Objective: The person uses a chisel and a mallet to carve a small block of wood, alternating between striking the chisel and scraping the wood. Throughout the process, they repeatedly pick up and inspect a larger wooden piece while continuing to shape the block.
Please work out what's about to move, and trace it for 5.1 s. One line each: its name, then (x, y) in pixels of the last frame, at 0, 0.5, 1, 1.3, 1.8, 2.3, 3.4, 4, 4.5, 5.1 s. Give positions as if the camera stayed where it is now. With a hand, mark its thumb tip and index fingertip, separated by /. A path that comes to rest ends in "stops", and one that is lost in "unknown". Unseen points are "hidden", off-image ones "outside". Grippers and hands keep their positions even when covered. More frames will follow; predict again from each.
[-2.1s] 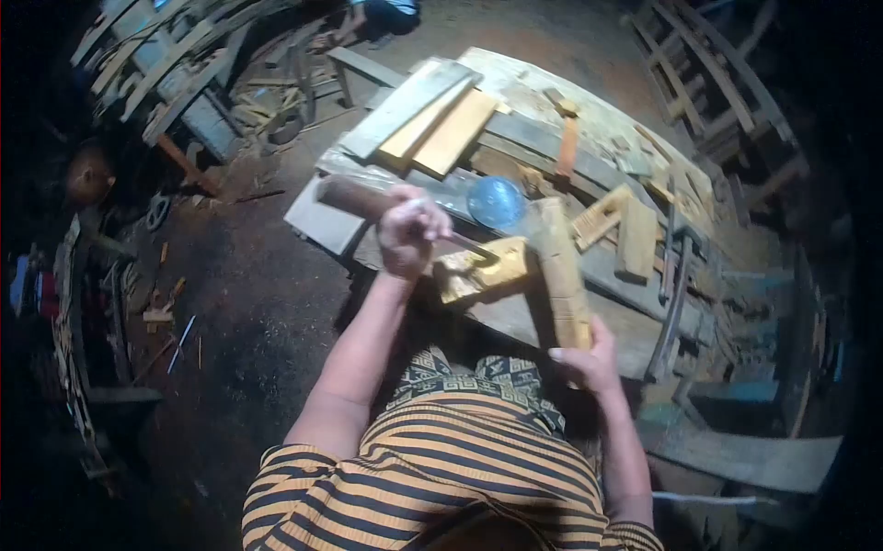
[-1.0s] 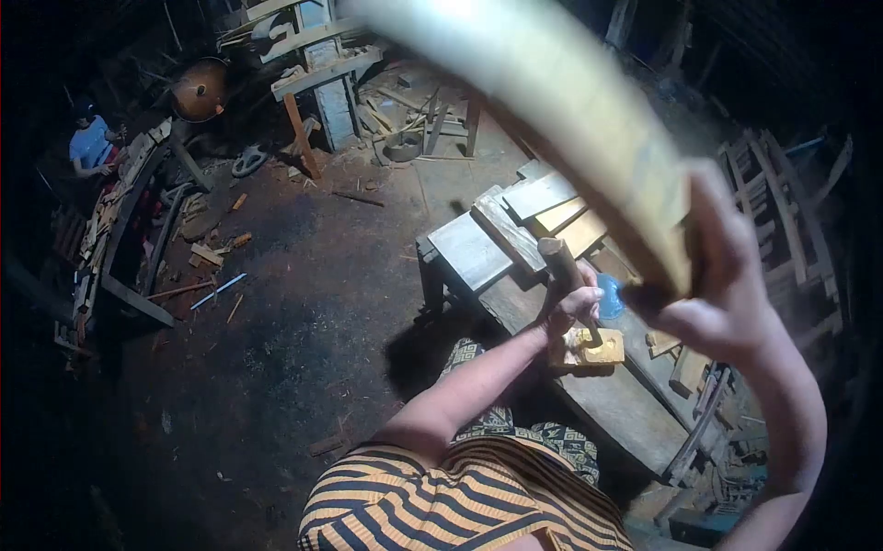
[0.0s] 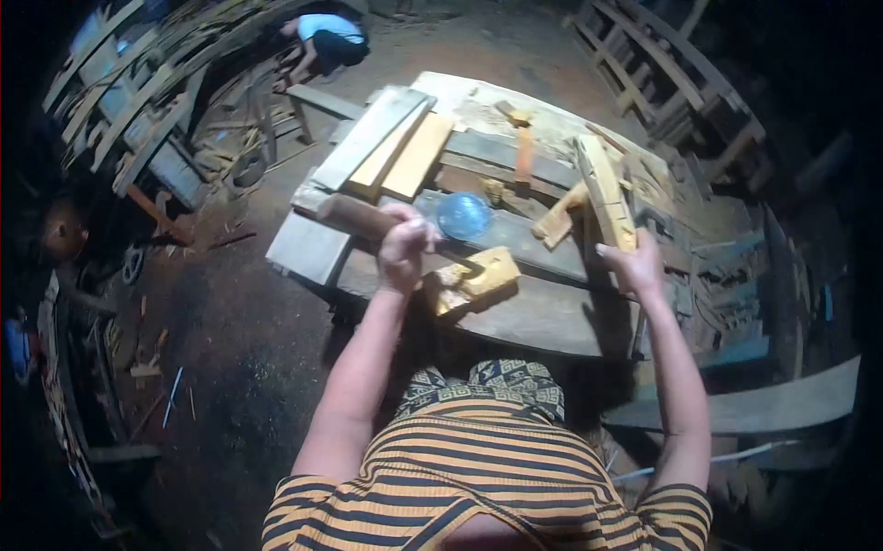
wooden-handled chisel: (393, 231) (400, 232) (387, 202) (503, 303) (520, 282) (568, 293) stops
long wooden batten used as a mallet: (606, 196) (587, 210) (561, 206) (568, 216) stops
left hand: (414, 221)/(409, 216) (399, 204)/(405, 215) (428, 194)/(420, 192) (497, 313)/(494, 291) (533, 327)/(550, 299) (482, 300)/(486, 262) (566, 329)/(583, 301) (547, 322)/(570, 311) (480, 306)/(479, 273) (479, 305)/(472, 277)
right hand: (602, 250)/(622, 242) (581, 249)/(611, 221) (561, 248)/(581, 211) (566, 259)/(569, 237) (539, 349)/(541, 312) (559, 336)/(564, 323) stops

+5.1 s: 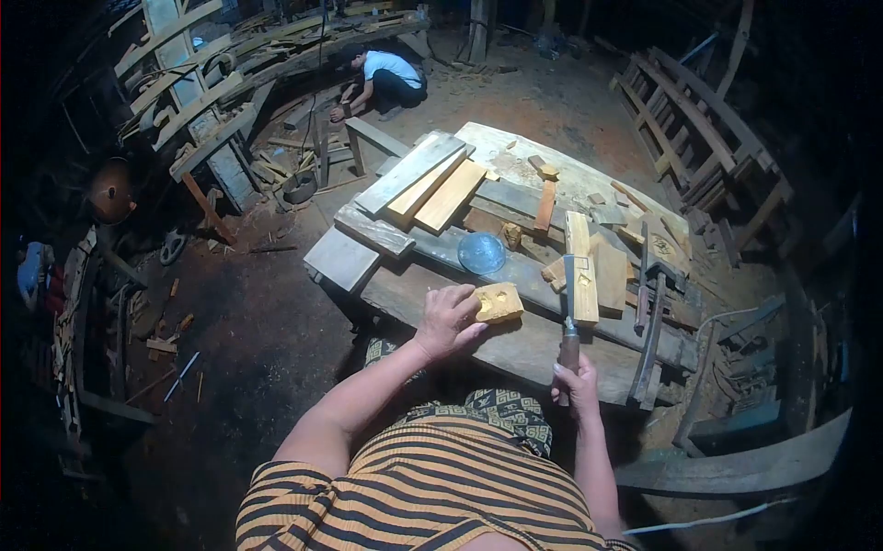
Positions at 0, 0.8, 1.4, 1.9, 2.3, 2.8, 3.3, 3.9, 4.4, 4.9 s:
wooden-handled chisel: (570, 328) (569, 329) (569, 328) (569, 330) (567, 330) (567, 331) (567, 331) (563, 325) (528, 240) (527, 238)
right hand: (557, 367)/(561, 355) (555, 365)/(561, 359) (555, 367)/(560, 356) (555, 366)/(559, 356) (555, 365)/(561, 357) (555, 366)/(561, 360) (554, 365)/(562, 360) (554, 359)/(559, 351) (535, 267)/(547, 239) (527, 292)/(541, 263)

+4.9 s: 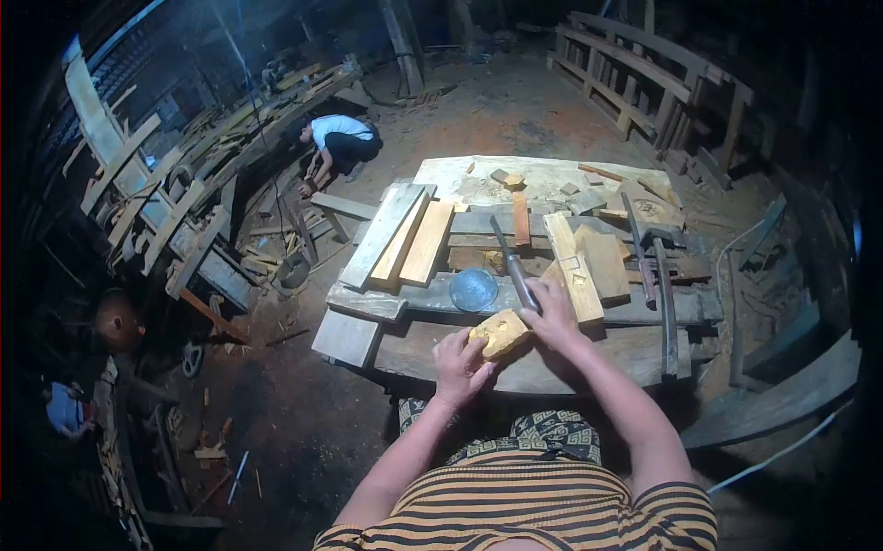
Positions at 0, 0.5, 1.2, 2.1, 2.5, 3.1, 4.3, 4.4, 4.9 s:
wooden-handled chisel: (510, 259) (517, 263) (517, 263) (517, 263) (516, 262) (518, 264) (519, 324) (519, 338) (512, 348)
small carved yellow wood block: (493, 337) (494, 336) (451, 333) (463, 336) stops
left hand: (492, 366)/(483, 341) (495, 363)/(483, 340) (426, 328)/(449, 321) (465, 364)/(453, 342) (463, 365)/(450, 341) (465, 365)/(454, 341) (477, 371)/(443, 341) (479, 372)/(442, 345) (483, 376)/(441, 346)
right hand: (526, 314)/(529, 281) (569, 379)/(572, 365) (567, 372)/(570, 359) (551, 344)/(553, 331) (520, 305)/(519, 272) (516, 295)/(516, 262) (577, 355)/(561, 335) (576, 363)/(559, 344) (557, 365)/(542, 347)

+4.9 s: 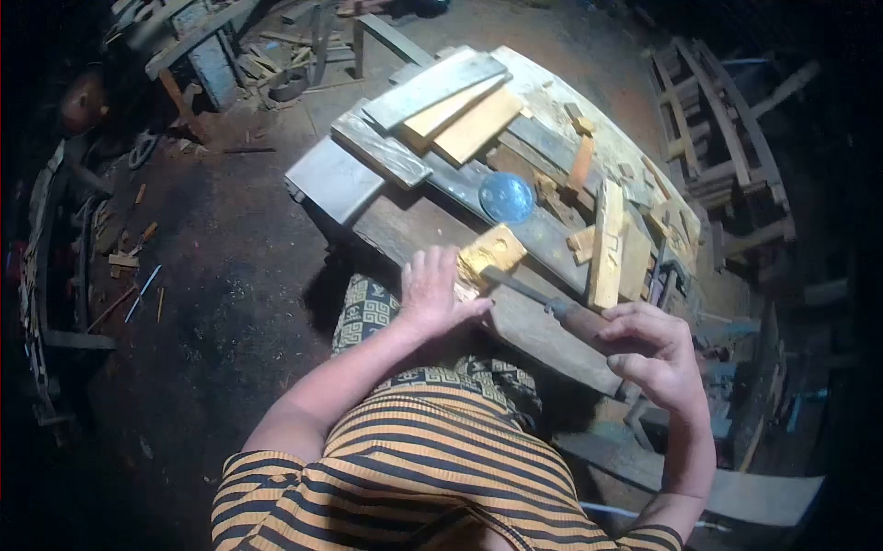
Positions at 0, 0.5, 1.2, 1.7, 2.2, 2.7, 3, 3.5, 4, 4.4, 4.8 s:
wooden-handled chisel: (563, 310) (552, 299) (560, 281) (550, 279) (546, 282) (570, 289) (566, 293) (570, 281) (560, 313) (580, 296) (575, 288)
right hand: (621, 367)/(610, 335) (639, 353)/(623, 315) (623, 291)/(633, 258) (583, 293)/(606, 258) (579, 295)/(601, 265) (632, 308)/(646, 282) (625, 320)/(644, 293) (629, 305)/(645, 279) (588, 388)/(602, 370) (644, 325)/(655, 303) (640, 306)/(650, 289)

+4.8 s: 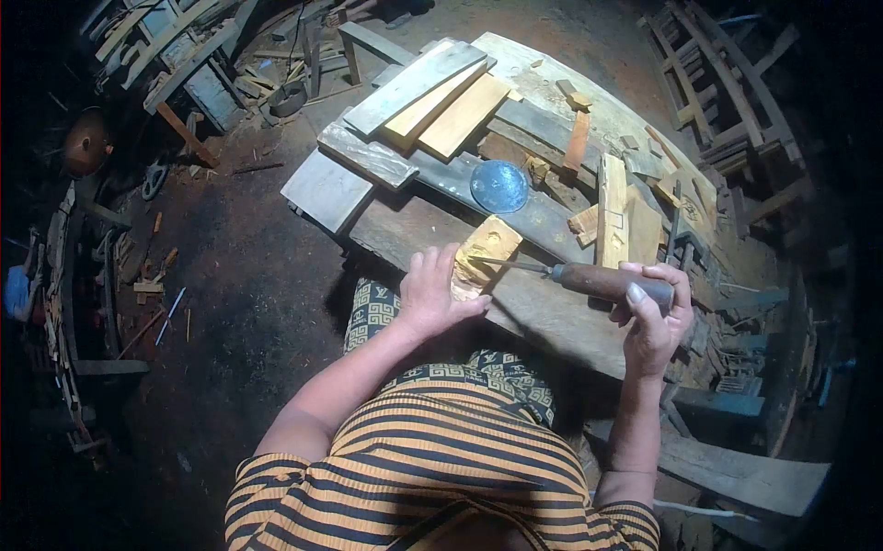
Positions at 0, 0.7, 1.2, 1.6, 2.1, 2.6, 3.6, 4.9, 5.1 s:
wooden-handled chisel: (563, 274) (576, 259) (563, 267) (553, 275) (574, 288) (567, 278) (564, 276) (560, 285) (561, 282)
long wooden batten used as a mallet: (613, 218) (613, 218) (613, 218) (613, 218) (613, 218) (620, 218) (797, 332) (768, 363) (751, 395)
left hand: (481, 302)/(455, 246) (481, 303)/(455, 245) (482, 301)/(458, 247) (481, 302)/(455, 239) (579, 306)/(601, 265) (579, 309)/(597, 281) (578, 305)/(586, 279) (567, 311)/(580, 292) (570, 304)/(580, 283)
right hand: (637, 289)/(647, 269) (657, 269)/(661, 251) (639, 279)/(649, 257) (621, 297)/(636, 272) (608, 310)/(624, 272) (588, 273)/(622, 247) (702, 390)/(752, 338) (663, 422)/(723, 369) (650, 416)/(721, 370)

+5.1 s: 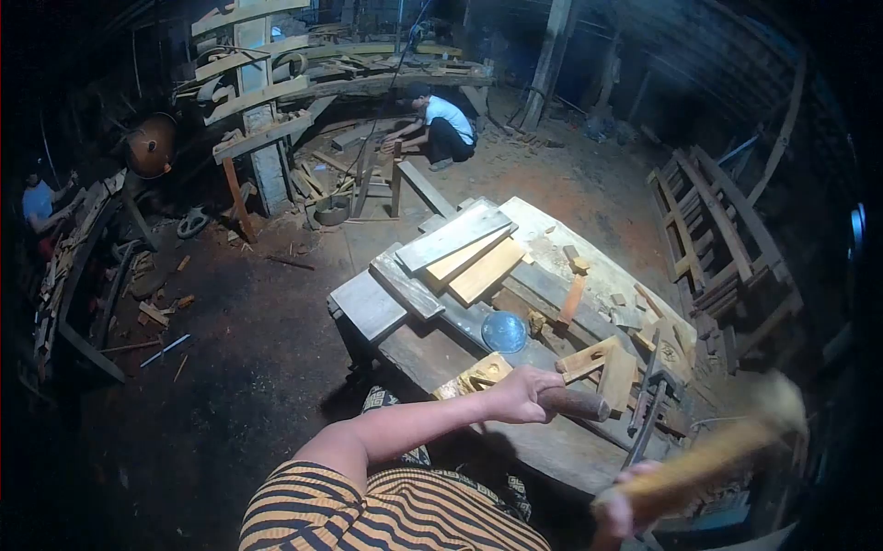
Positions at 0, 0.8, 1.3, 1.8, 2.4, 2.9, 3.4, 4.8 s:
wooden-handled chisel: (541, 397) (545, 398) (471, 299) (513, 323) (558, 380) (552, 387) (555, 390) (505, 431)
long wooden batten used as a mallet: (701, 466) (686, 431) (624, 437) (621, 439) (663, 439) (706, 447) (629, 424) (587, 352)
left hand: (547, 413)/(555, 397) (550, 418)/(558, 401) (495, 297)/(487, 300) (540, 335)/(531, 326) (566, 395)/(576, 373) (566, 400)/(572, 383) (563, 405)/(571, 388) (499, 441)/(505, 424)
right hand: (607, 489)/(671, 453) (592, 501)/(639, 450) (580, 488)/(627, 451) (578, 487)/(623, 453) (612, 493)/(655, 463) (650, 492)/(676, 456) (610, 491)/(634, 450) (538, 486)/(546, 437)

